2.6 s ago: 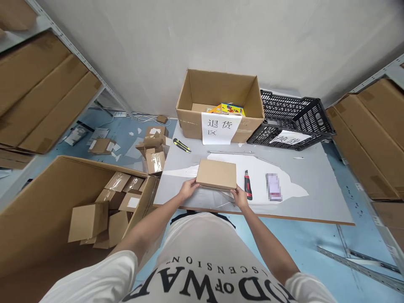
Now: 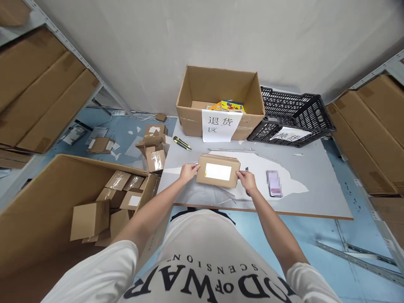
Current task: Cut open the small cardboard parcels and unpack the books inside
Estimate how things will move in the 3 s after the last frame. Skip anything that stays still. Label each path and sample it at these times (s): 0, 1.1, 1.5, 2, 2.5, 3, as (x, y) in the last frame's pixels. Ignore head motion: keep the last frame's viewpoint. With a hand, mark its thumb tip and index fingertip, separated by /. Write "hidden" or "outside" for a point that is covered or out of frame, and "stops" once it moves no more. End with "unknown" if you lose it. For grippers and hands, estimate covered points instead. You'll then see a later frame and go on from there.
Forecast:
left hand: (199, 166)/(200, 168) (199, 171)/(200, 169) (201, 185)/(203, 180) (201, 175)/(201, 171) (202, 164)/(201, 167) (203, 163)/(201, 166)
right hand: (237, 172)/(235, 174) (240, 174)/(236, 175) (232, 190)/(233, 180) (237, 179)/(235, 178) (236, 169)/(235, 175) (236, 167)/(235, 173)

